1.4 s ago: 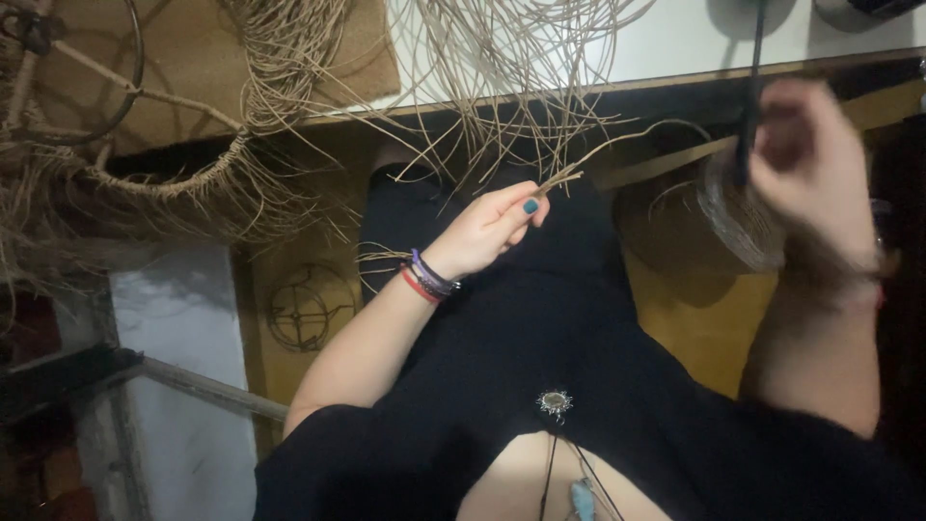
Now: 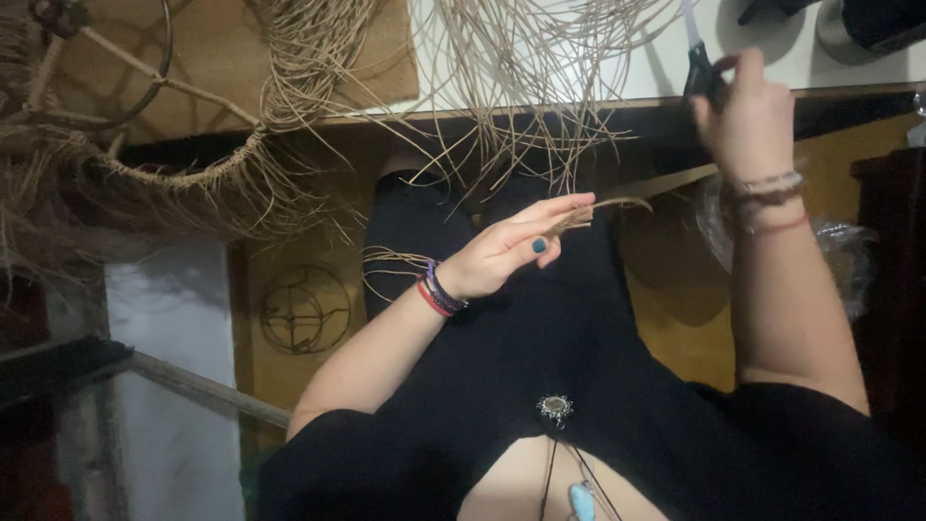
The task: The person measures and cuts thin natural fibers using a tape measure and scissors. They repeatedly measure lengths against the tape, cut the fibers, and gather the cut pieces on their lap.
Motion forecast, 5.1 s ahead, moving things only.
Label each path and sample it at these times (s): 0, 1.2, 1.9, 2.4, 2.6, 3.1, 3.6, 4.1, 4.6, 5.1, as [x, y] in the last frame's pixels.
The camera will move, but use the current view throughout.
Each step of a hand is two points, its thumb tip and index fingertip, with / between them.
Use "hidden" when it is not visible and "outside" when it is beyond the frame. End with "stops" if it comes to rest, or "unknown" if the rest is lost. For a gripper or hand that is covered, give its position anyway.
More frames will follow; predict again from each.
black-handled scissors: [699, 61] [664, 49] stops
bundle of tan fiber strands: [567, 221] [533, 185] [537, 158] [506, 217] [508, 224] [475, 238] [501, 239] [548, 251] [521, 252] [546, 228]
left hand: [541, 245]/[583, 204] [525, 171]/[561, 182] [535, 168]/[555, 191] [357, 129]/[371, 131] [320, 139]/[341, 141] [561, 258]/[556, 206] [357, 254]/[368, 258] [534, 261]/[518, 252] [427, 264]/[430, 237] [476, 241]/[467, 240]
right hand: [693, 105]/[719, 71] [535, 213]/[527, 218] [528, 201]/[519, 165] [582, 246]/[587, 266] [612, 245]/[621, 263] [563, 252]/[575, 253] [636, 240]/[657, 251] [575, 260]/[592, 263] [609, 250]/[628, 251] [634, 233]/[650, 235]

